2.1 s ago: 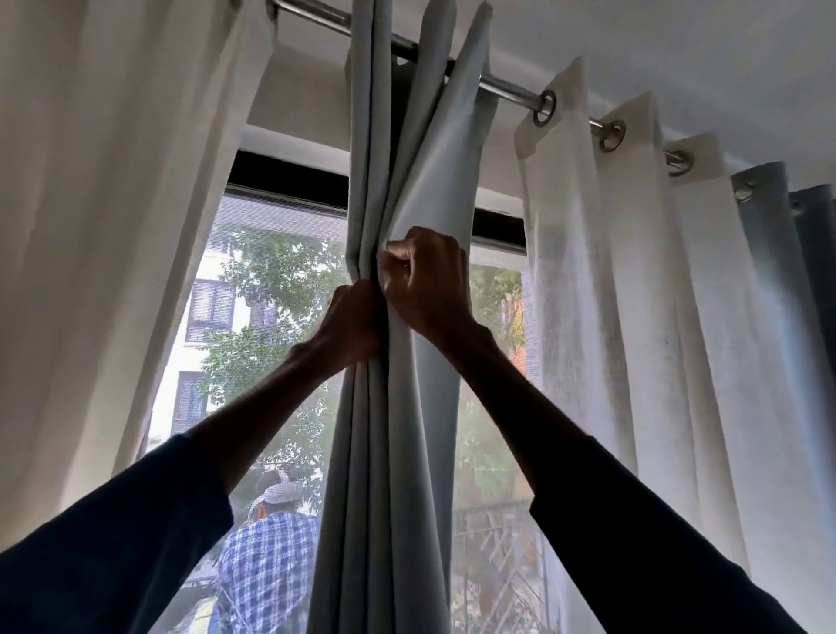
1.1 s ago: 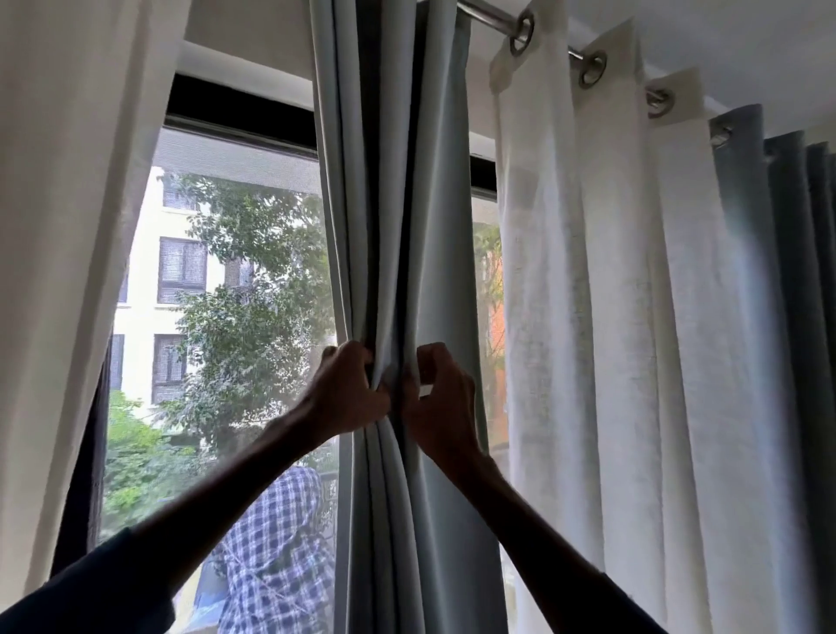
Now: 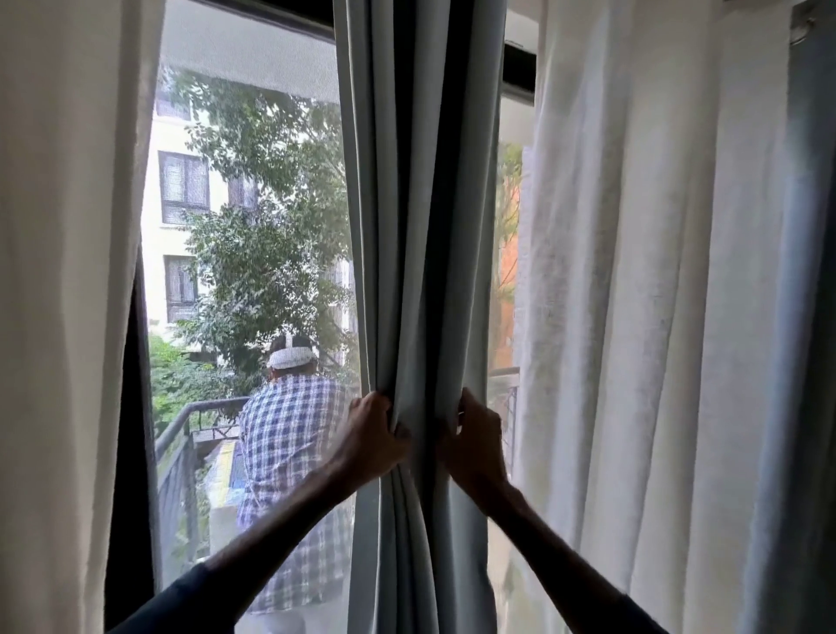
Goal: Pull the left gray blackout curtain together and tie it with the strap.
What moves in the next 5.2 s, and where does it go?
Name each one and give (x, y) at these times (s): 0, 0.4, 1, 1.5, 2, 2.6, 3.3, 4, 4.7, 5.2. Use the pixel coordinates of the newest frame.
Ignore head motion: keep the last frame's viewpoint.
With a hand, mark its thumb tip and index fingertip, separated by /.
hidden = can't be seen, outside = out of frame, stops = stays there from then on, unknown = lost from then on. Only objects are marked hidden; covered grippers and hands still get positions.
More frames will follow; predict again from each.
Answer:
gray blackout curtain: (421, 346) (408, 365) (410, 389) (406, 431) (408, 473) (394, 501) (400, 515) (413, 526) (396, 524) (393, 536)
left hand: (396, 427)/(382, 429) (393, 424)/(382, 449) (392, 435)/(362, 453) (393, 525)/(363, 543) (421, 594)/outside (391, 618)/outside (375, 614)/outside (394, 628)/outside outside/(371, 633) (371, 620)/outside
right hand: (447, 418)/(448, 418) (395, 465)/(397, 445) (450, 439)/(465, 411) (436, 555)/(429, 564) outside/(433, 599) (436, 627)/(456, 561) outside outside outside outside

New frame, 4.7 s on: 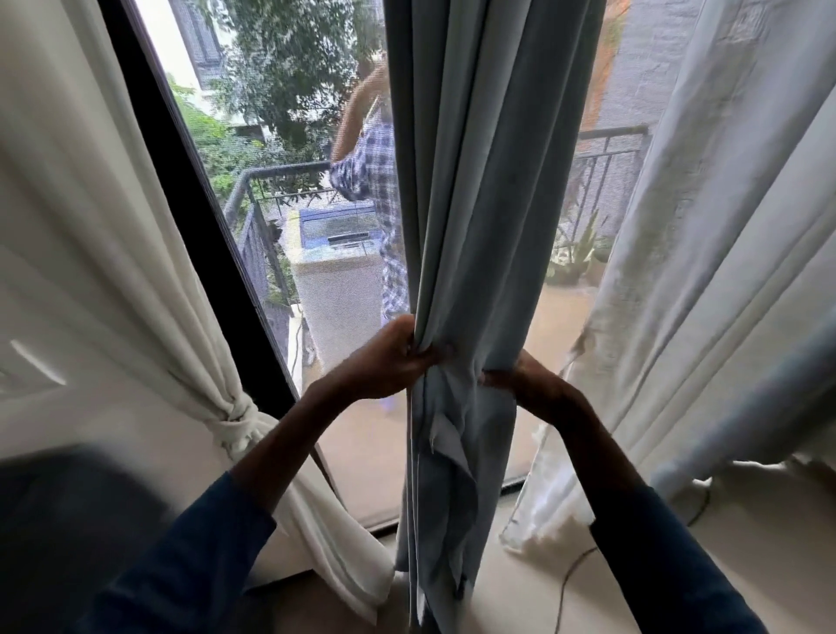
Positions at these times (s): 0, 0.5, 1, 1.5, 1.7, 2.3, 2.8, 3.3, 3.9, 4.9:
gray blackout curtain: (473, 261) (468, 273) (477, 266) (475, 274) (461, 277) (454, 289) (451, 294) (445, 299) (437, 300) (433, 313)
gray fabric tie strap: (453, 464) (453, 464) (453, 464) (471, 434) (478, 424) (467, 462) (459, 464) (485, 440) (507, 433) (423, 436)
left hand: (448, 347)/(448, 346) (447, 338)/(426, 359) (468, 345)/(447, 298) (509, 364)/(467, 348) (479, 347)/(452, 359) (463, 357)/(450, 377) (458, 366)/(436, 378) (453, 360)/(435, 374) (444, 364)/(428, 379) (447, 370)/(428, 388)
right hand: (472, 381)/(462, 351) (481, 378)/(476, 379) (485, 364)/(499, 387) (482, 398)/(471, 389) (483, 412)/(456, 384) (461, 436)/(464, 403) (463, 437)/(454, 402) (506, 436)/(505, 431) (541, 434)/(537, 428) (439, 398)/(423, 400)

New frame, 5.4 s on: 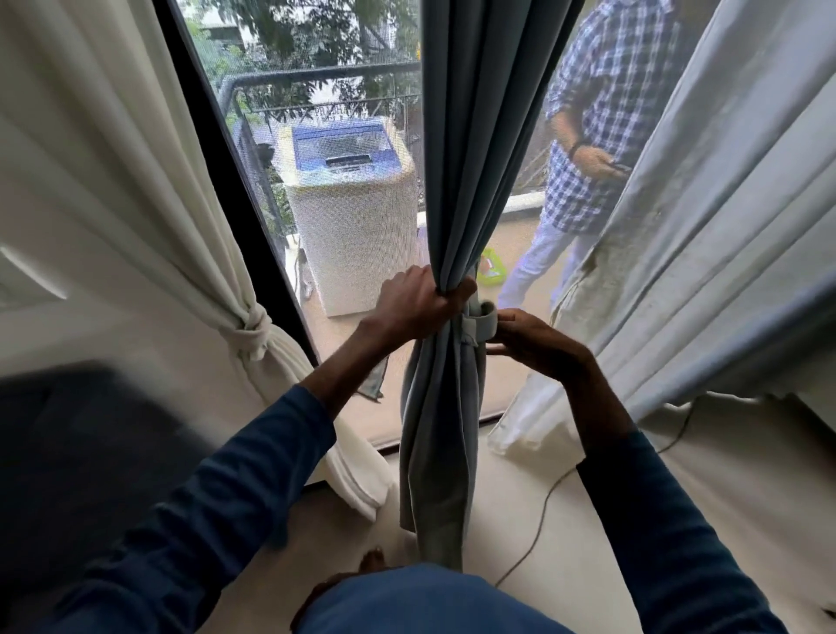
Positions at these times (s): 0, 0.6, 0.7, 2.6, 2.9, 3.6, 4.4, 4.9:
gray blackout curtain: (465, 222) (460, 211) (468, 214) (462, 210) (468, 209) (471, 201) (471, 213) (466, 213)
gray fabric tie strap: (481, 327) (473, 314) (479, 315) (497, 307) (500, 305) (508, 309) (467, 361) (456, 359)
left hand: (474, 276)/(439, 287) (476, 277)/(430, 286) (465, 294)/(414, 306) (470, 311)/(452, 290) (473, 299)/(469, 284) (468, 291)/(458, 286) (475, 301)/(467, 285) (473, 301)/(469, 286)
right hand: (474, 322)/(459, 326) (433, 335)/(440, 320) (443, 329)/(446, 319) (453, 320)/(455, 303) (511, 306)/(497, 298) (566, 302)/(557, 288) (496, 315)/(488, 306) (491, 314)/(486, 307)

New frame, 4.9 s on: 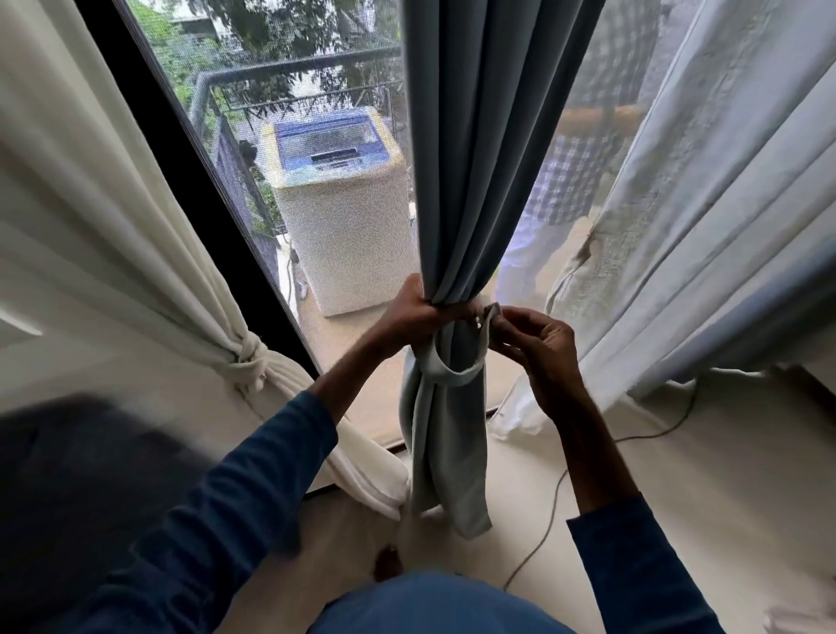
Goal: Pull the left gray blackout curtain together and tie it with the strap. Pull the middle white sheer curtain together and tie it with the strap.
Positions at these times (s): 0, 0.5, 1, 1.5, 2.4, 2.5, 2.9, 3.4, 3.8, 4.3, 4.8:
gray blackout curtain: (468, 229) (466, 231) (468, 232) (466, 239) (490, 216) (549, 208) stops
gray fabric tie strap: (462, 376) (460, 375) (460, 370) (458, 380) (476, 321) (489, 328) (489, 328) hidden hidden hidden hidden
left hand: (476, 310)/(470, 293) (481, 307)/(481, 293) (480, 310)/(480, 284) (476, 308)/(471, 294) (441, 323)/(433, 282) (449, 329)/(434, 288) (486, 345)/(475, 351) (562, 327)/(561, 330) (725, 244)/(734, 229) outside unknown
right hand: (496, 322)/(490, 313) (494, 320)/(489, 312) (495, 315)/(492, 320) (484, 318)/(483, 324) (516, 304)/(522, 288) (516, 307)/(524, 290) (532, 324)/(541, 307) (605, 317)/(609, 294) outside outside unknown

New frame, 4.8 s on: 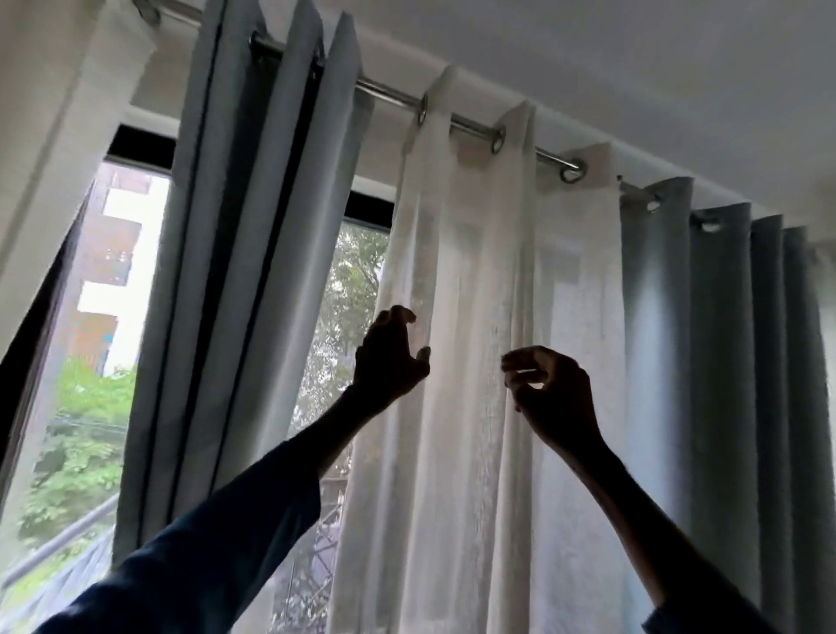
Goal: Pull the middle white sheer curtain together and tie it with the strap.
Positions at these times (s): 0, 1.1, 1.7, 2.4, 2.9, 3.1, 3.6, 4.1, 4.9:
white sheer curtain: (483, 353) (483, 353) (519, 322) (478, 332) (503, 362) (512, 368) (519, 365) (507, 358) (487, 365)
left hand: (428, 351)/(410, 320) (453, 216)/(430, 172) (435, 208)/(431, 183) (393, 216)/(402, 214) (438, 262)/(434, 269) (444, 258)/(441, 262) (453, 265)/(433, 258) (419, 268)/(417, 260) (407, 257)/(404, 265)
right hand: (514, 374)/(503, 363) (498, 248)/(517, 233) (502, 235)/(503, 232) (423, 208)/(432, 222) (446, 267)/(454, 283) (450, 287)/(449, 287) (444, 302)/(445, 304) (509, 269)/(556, 251) (434, 238)/(431, 249)

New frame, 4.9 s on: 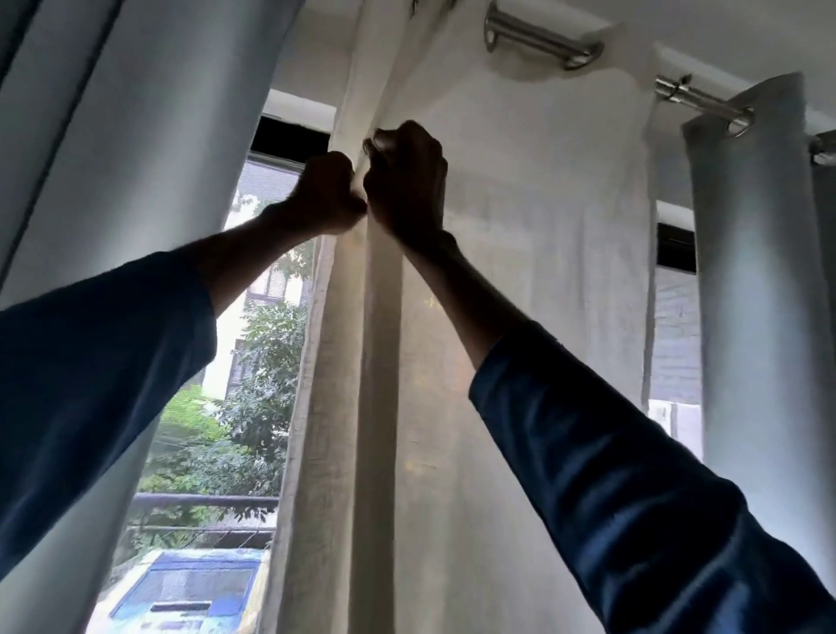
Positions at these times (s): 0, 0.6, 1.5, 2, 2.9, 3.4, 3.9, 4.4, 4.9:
white sheer curtain: (451, 346) (496, 380) (504, 347) (486, 333) (427, 342) (436, 366) (427, 377) (398, 472) (403, 480)
left hand: (349, 191)/(337, 196) (413, 230)/(400, 235) (397, 235)/(391, 238) (399, 230)/(388, 232) (380, 238)/(376, 249) (439, 218)/(410, 249) (406, 308)/(389, 273) (411, 400)/(388, 350) (402, 438)/(371, 368)
right hand: (381, 147)/(380, 170) (431, 263)/(427, 282) (504, 238)/(522, 226) (538, 257)/(542, 260) (412, 247)/(422, 247) (409, 281)/(416, 263) (483, 331)/(493, 324) (407, 415)/(405, 409) (435, 431)/(422, 434)

